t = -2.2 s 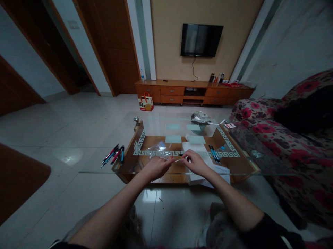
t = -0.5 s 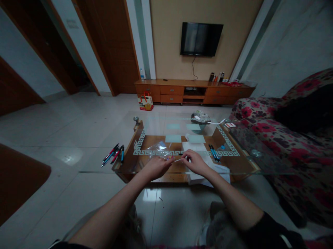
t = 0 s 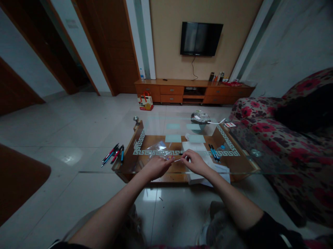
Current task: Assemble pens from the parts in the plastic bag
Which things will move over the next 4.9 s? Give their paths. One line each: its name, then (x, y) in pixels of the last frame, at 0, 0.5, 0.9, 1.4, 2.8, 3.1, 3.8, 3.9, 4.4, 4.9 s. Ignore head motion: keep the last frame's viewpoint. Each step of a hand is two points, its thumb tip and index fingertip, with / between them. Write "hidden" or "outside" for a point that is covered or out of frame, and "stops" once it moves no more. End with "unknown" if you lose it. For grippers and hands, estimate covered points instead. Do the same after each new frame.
red pen barrel with dark grip: (169, 158) (169, 158) (169, 158) (169, 158) (170, 161) (168, 158) (169, 158) (168, 158) (170, 151) (165, 152)
left hand: (169, 165)/(175, 160) (169, 165)/(176, 160) (168, 164)/(173, 160) (168, 161)/(169, 158) (170, 166)/(176, 163) (167, 164)/(172, 159) (163, 164)/(167, 160) (164, 162)/(167, 159) (172, 156)/(174, 155) (165, 154)/(167, 153)
right hand: (183, 159)/(183, 160) (183, 159)/(182, 160) (183, 158)/(183, 159) (190, 149)/(190, 151) (185, 163)/(185, 166) (192, 159)/(191, 162) (197, 161)/(199, 162) stops

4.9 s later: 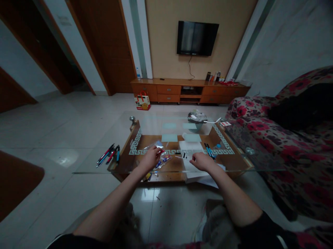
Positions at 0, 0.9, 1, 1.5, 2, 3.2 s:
red pen barrel with dark grip: (160, 152) (170, 159) stops
left hand: (161, 154)/(163, 153) (174, 156)/(173, 154) (174, 156)/(173, 152) (166, 164)/(167, 154) (168, 171)/(171, 159) (170, 173)/(173, 161)
right hand: (191, 161)/(194, 162) (190, 164)/(193, 165) (191, 164)/(194, 165) (195, 167)/(197, 167) (190, 171)/(188, 171) (185, 170)/(184, 170)

